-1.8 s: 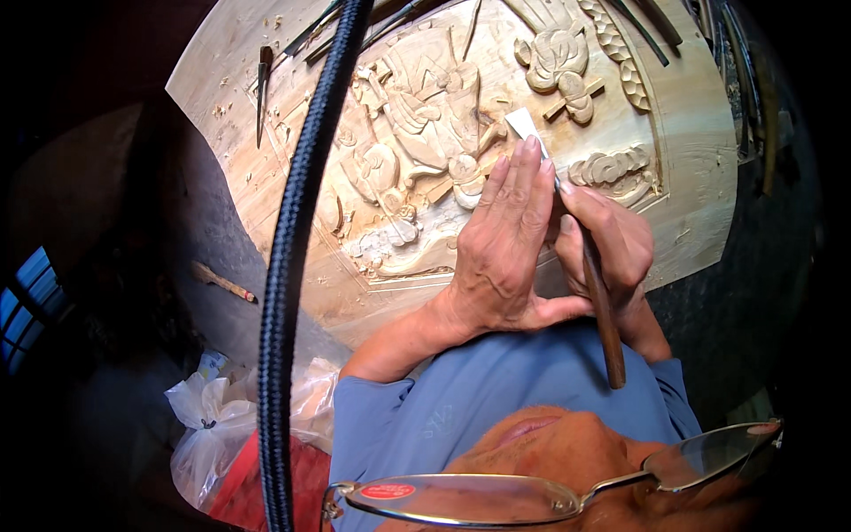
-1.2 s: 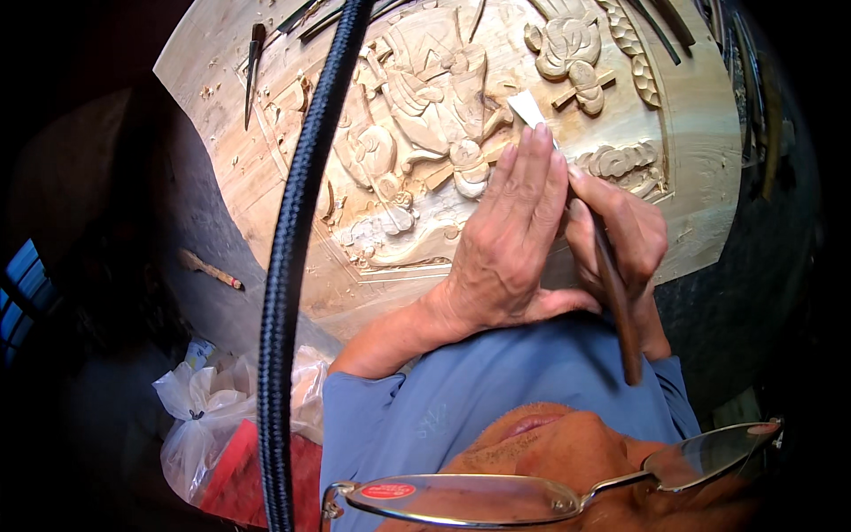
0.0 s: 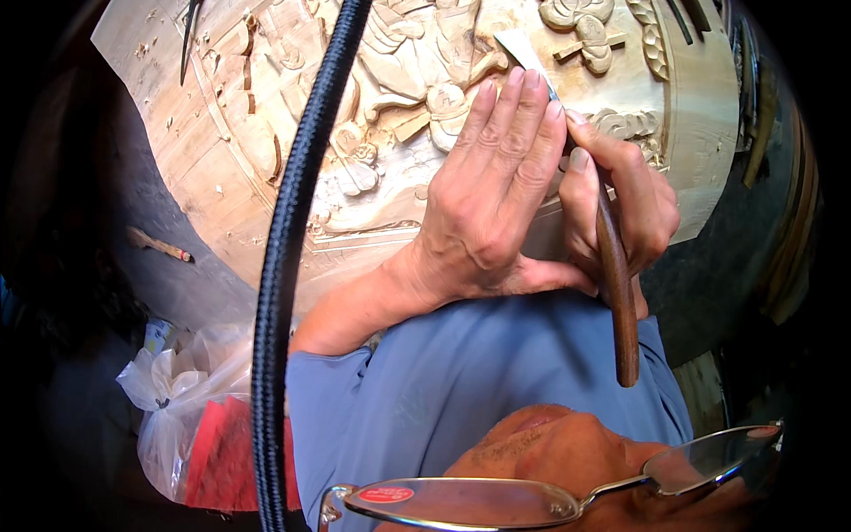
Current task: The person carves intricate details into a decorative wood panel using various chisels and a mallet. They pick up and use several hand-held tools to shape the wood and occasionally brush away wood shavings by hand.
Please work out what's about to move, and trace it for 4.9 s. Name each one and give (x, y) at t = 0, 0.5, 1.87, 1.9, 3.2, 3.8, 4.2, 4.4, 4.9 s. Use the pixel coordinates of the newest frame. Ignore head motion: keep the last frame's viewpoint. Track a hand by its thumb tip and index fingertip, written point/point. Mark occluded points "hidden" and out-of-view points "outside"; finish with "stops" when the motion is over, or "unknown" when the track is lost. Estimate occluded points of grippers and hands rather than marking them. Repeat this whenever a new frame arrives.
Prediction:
wide flat chisel with brown wooden handle: (598, 197) (592, 175) (602, 184) (599, 178) (604, 178) (601, 191) (595, 190) (587, 190) (582, 174)
left hand: (587, 280)/(555, 106) (590, 262)/(552, 88) (590, 264)/(567, 96) (591, 262)/(566, 92) (586, 249)/(563, 84) (591, 273)/(550, 101) (583, 276)/(544, 96) (580, 277)/(544, 96) (581, 258)/(542, 81)
right hand: (578, 146)/(578, 125) (566, 124)/(570, 104) (577, 126)/(583, 111) (576, 123)/(581, 108) (575, 114)/(580, 98) (575, 138)/(575, 118) (571, 137)/(573, 117) (566, 138)/(568, 118) (556, 120)/(560, 104)

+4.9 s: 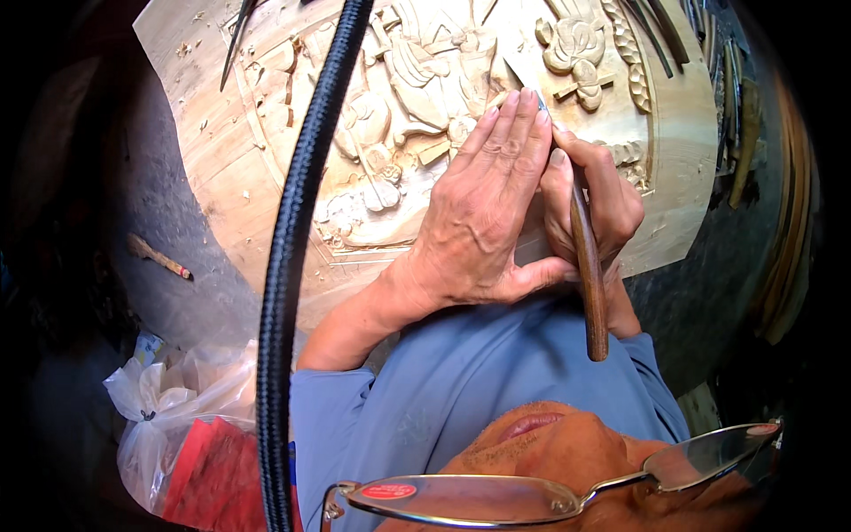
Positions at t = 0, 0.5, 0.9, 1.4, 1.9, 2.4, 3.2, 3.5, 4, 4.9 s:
wide flat chisel with brown wooden handle: (577, 197) (576, 197) (576, 203) (575, 198) (579, 179) (576, 184) (582, 195) (583, 191) (583, 182) (583, 176)
left hand: (578, 274)/(544, 117) (578, 282)/(543, 121) (574, 287)/(545, 121) (564, 269)/(546, 114) (572, 253)/(548, 104) (578, 264)/(547, 113) (578, 275)/(549, 125) (573, 276)/(550, 118) (569, 270)/(547, 108) (570, 251)/(544, 96)
right hand: (555, 152)/(559, 137) (557, 157)/(560, 138) (557, 159)/(559, 136) (555, 152)/(554, 133) (557, 136)/(562, 120) (554, 139)/(559, 128) (555, 146)/(564, 134) (552, 140)/(563, 126) (554, 129)/(561, 123) (540, 135)/(555, 120)

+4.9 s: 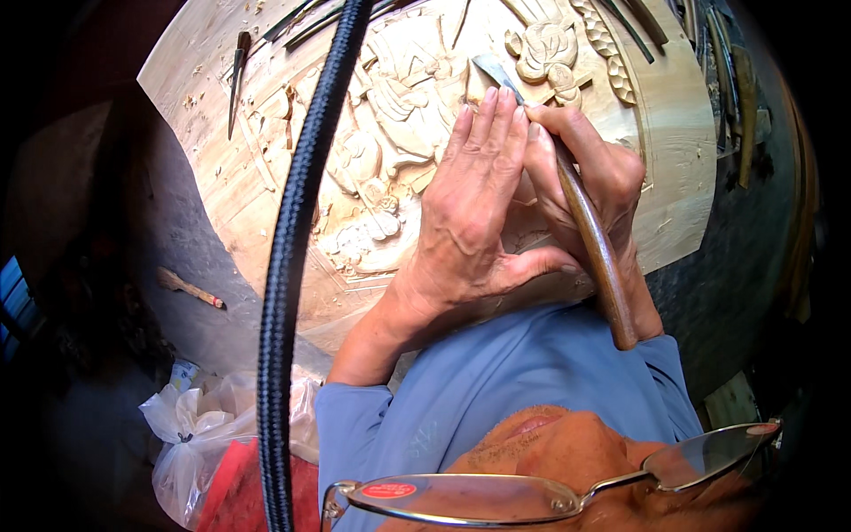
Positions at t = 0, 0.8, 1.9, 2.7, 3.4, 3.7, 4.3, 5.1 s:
wide flat chisel with brown wooden handle: (569, 184) (561, 189) (550, 173) (553, 167) (571, 152) (566, 149) (666, 122) (626, 102)
left hand: (568, 259)/(519, 110) (561, 255)/(520, 119) (556, 242)/(516, 105) (554, 237)/(511, 106) (560, 243)/(517, 105) (566, 237)/(517, 101) (571, 272)/(555, 221) (543, 221)/(518, 190)
right hand: (522, 148)/(533, 132) (518, 146)/(535, 143) (509, 128)/(531, 129) (505, 128)/(524, 123) (531, 122)/(533, 115) (525, 113)/(533, 108) (657, 90)/(645, 61) (603, 48)/(587, 26)

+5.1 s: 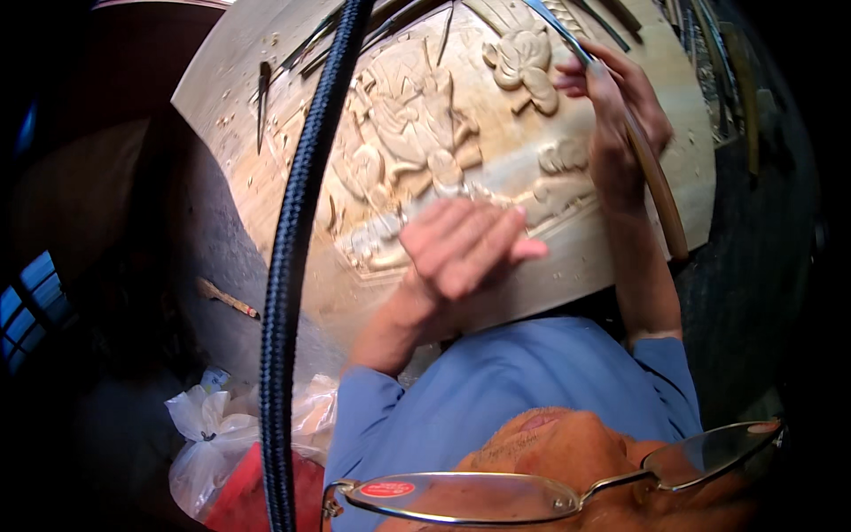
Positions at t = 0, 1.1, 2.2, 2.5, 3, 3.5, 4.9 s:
wide flat chisel with brown wooden handle: (628, 117) (680, 18) (648, 201) (626, 293) (641, 318) (600, 324) (584, 335)
left hand: (548, 240)/(523, 210) (522, 169)/(496, 156) (571, 270)/(560, 243) (593, 305)/(591, 287) (621, 296)/(623, 257) (599, 279)/(603, 281) (586, 293)/(603, 279)
right hand: (600, 65)/(585, 43) outside (635, 173)/(638, 146) (608, 270)/(635, 253) (614, 317)/(647, 283) (605, 313)/(622, 306) (569, 356)/(566, 339)

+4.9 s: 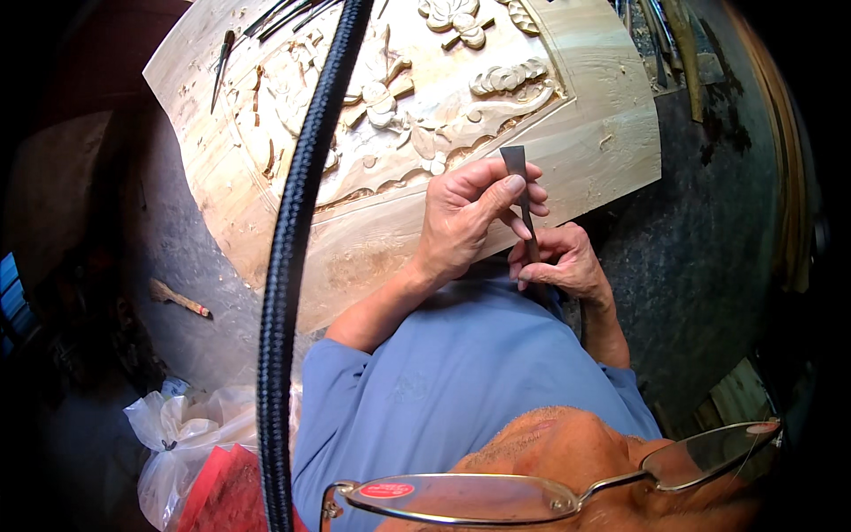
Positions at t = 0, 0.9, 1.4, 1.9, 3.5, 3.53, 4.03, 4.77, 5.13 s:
wide flat chisel with brown wooden handle: (531, 239) (689, 103) (643, 46) hidden hidden hidden hidden hidden hidden
wooden mallet: (686, 53) (686, 53) (686, 53) (686, 53) (686, 53) (686, 53) (680, 48) (689, 44) (709, 76)
left hand: (519, 178)/(536, 171) (500, 189)/(507, 182) (418, 177)/(416, 170) (405, 165)/(400, 150) (408, 168)/(404, 150) (406, 169)/(402, 151) (398, 173)/(394, 154) (422, 167)/(420, 150) (436, 167)/(432, 156)
right hand: (522, 275)/(515, 259) (681, 119)/(676, 142) (639, 55)/(646, 72) (626, 27)/(637, 34) outside outside (658, 35)/(676, 43) (673, 31)/(677, 34) (683, 16)/(679, 21)

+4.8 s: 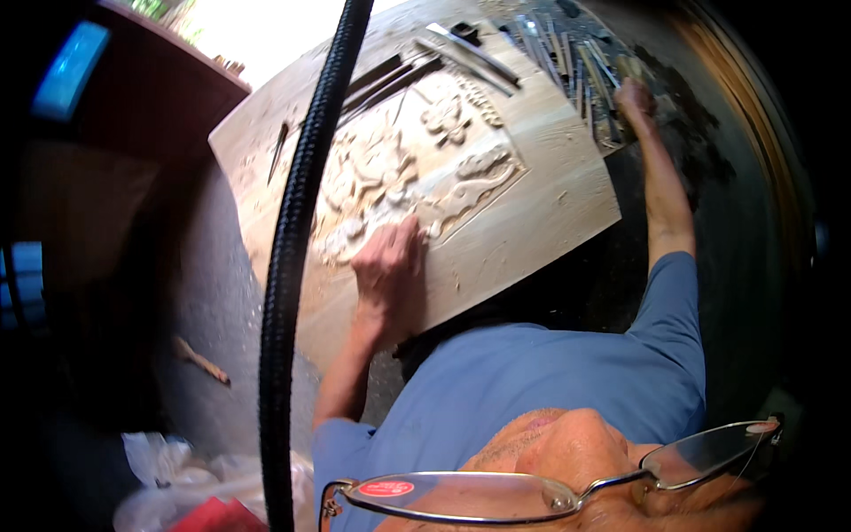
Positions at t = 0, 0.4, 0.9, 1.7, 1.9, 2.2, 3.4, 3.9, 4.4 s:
wooden mallet: (638, 90) (652, 113) hidden hidden hidden hidden hidden hidden hidden
small flared chisel with dark handle: hidden hidden (566, 28) hidden hidden hidden (502, 223) (494, 220) (483, 218)
left hand: (423, 234)/(420, 221) (433, 234)/(430, 226) (479, 253)/(472, 235) (484, 252)/(493, 237) (482, 251)/(493, 235) (490, 260)/(499, 240) (524, 275)/(538, 207) (531, 265)/(527, 218) (535, 248)/(519, 214)
right hand: (628, 84)/(633, 86) (628, 65)/(627, 72) (565, 23)/(558, 19) (489, 3)/(486, 2) outside (566, 66)/(554, 55) (528, 240)/(519, 226) (508, 240)/(510, 227) (500, 239)/(507, 229)

